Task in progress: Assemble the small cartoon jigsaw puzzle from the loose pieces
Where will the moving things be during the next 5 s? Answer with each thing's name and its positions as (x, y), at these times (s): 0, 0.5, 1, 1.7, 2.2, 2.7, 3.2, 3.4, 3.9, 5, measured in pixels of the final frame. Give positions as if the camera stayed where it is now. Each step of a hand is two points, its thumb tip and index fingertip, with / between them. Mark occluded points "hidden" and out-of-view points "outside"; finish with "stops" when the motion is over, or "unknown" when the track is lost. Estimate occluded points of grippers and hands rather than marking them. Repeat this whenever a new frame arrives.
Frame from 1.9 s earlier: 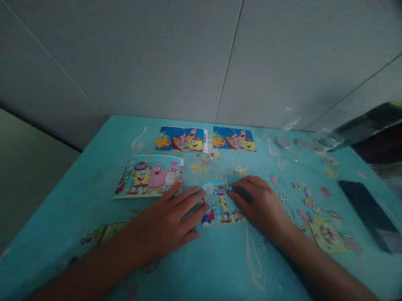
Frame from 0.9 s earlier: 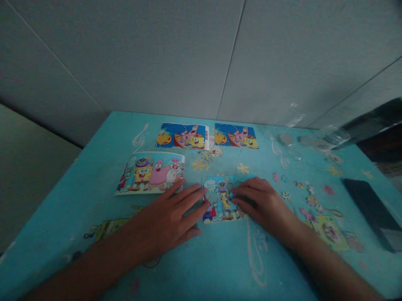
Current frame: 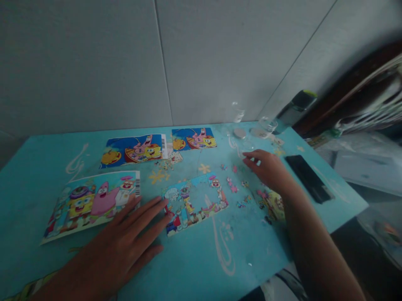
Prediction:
yellow and white jigsaw piece: (245, 183) (245, 183) (245, 183) (245, 183) (245, 183) (247, 183) (244, 184) (244, 184) (240, 180) (194, 198)
right hand: (246, 160)/(242, 155) (262, 174)/(266, 175) (267, 173)/(266, 174) (262, 170)/(261, 167) (260, 169)/(257, 171) (254, 182)/(248, 185) (252, 189)/(245, 190) (250, 184)/(247, 181) (241, 181)/(243, 181) (198, 197)/(195, 200)

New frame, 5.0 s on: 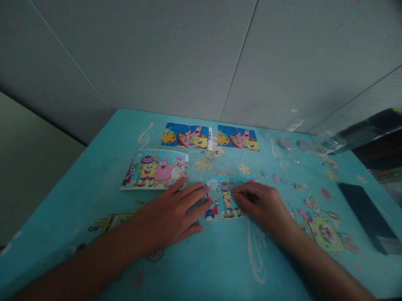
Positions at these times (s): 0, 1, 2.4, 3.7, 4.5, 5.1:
right hand: (237, 195)/(232, 196) (242, 195)/(238, 193) (239, 203)/(228, 197) (315, 178)/(299, 171) (272, 190)/(267, 188) (273, 187)/(267, 184)

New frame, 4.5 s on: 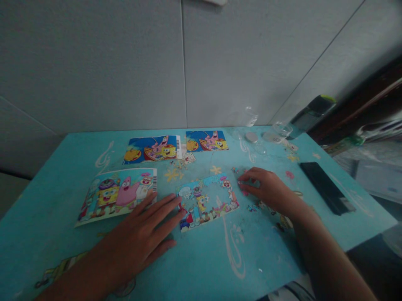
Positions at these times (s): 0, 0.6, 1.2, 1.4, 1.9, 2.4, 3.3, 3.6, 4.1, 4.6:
pink jigsaw piece: (241, 183) (241, 181) (237, 176) (237, 174) (233, 181) (228, 184) (255, 163) (253, 173) (241, 181) (240, 182)
right hand: (243, 184)/(238, 183) (242, 182)/(238, 180) (237, 178)/(239, 177) (237, 177)/(235, 170) (234, 178)/(238, 177) (227, 184)/(229, 189) (257, 163)/(256, 160) (254, 171)/(254, 171) (245, 178)/(244, 179) (283, 157)/(281, 157)

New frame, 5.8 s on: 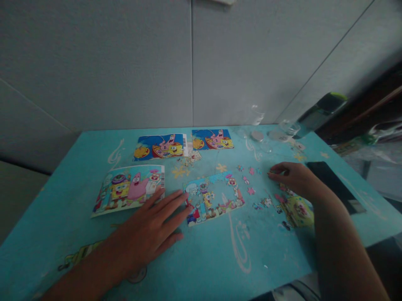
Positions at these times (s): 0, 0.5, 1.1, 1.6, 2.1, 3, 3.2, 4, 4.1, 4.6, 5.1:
pink jigsaw piece: (246, 180) (246, 180) (246, 180) (246, 180) (246, 180) (246, 180) (246, 180) (244, 181) (239, 180) (221, 198) (220, 197)
multicolored jigsaw piece: (269, 175) (266, 174) (217, 199) (211, 201) (210, 202) stops
right hand: (270, 174)/(272, 173) (267, 172)/(270, 172) (219, 199)/(215, 199) (214, 201)/(211, 200) (215, 205)/(211, 205) (260, 168)/(261, 169) (252, 175)/(251, 176) (245, 179)/(244, 180) (241, 183)/(238, 183) (223, 199)/(220, 199) (221, 197)/(218, 198)

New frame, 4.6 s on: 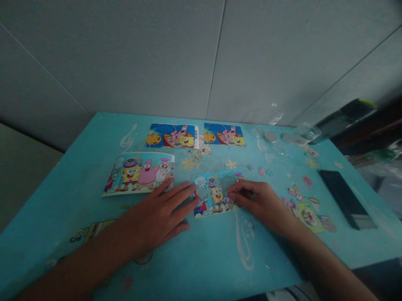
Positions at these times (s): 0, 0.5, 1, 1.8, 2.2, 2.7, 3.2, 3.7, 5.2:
white patterned jigsaw piece: (275, 205) (275, 205) (275, 205) (275, 205) (275, 205) (275, 205) (275, 205) (280, 206) (222, 181)
left hand: (188, 220)/(201, 203) (189, 221)/(201, 203) (190, 221)/(200, 203) (187, 217)/(200, 203) (184, 216)/(201, 204) (182, 215)/(199, 204) (184, 216)/(199, 205) (184, 215)/(200, 205) (191, 221)/(200, 202)
right hand: (231, 195)/(228, 195) (230, 194)/(226, 194) (229, 188)/(223, 187) (270, 177)/(266, 178) (276, 175)/(273, 176) (276, 195)/(272, 193) (286, 209)/(278, 204) (287, 213)/(284, 213) (224, 181)/(220, 184)

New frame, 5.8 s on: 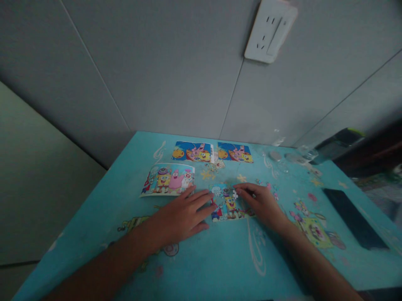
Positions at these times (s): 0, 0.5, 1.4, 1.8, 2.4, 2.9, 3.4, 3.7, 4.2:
white patterned jigsaw piece: (235, 194) (258, 185) (251, 194) (257, 195) (255, 192) (263, 187) (252, 195) (239, 203) hidden
left hand: (209, 223)/(218, 208) (208, 218)/(217, 207) (209, 222)/(218, 208) (210, 228)/(217, 207) (207, 225)/(218, 209) (206, 224)/(217, 208) (208, 224)/(217, 209) (201, 222)/(216, 210) (198, 225)/(214, 209)
right hand: (239, 189)/(233, 189) (263, 184)/(258, 184) (256, 194)/(250, 195) (259, 197)/(257, 202) (259, 191)/(257, 196) (266, 189)/(260, 185) (254, 197)/(249, 194) (243, 206)/(237, 202) (299, 229)/(290, 220)

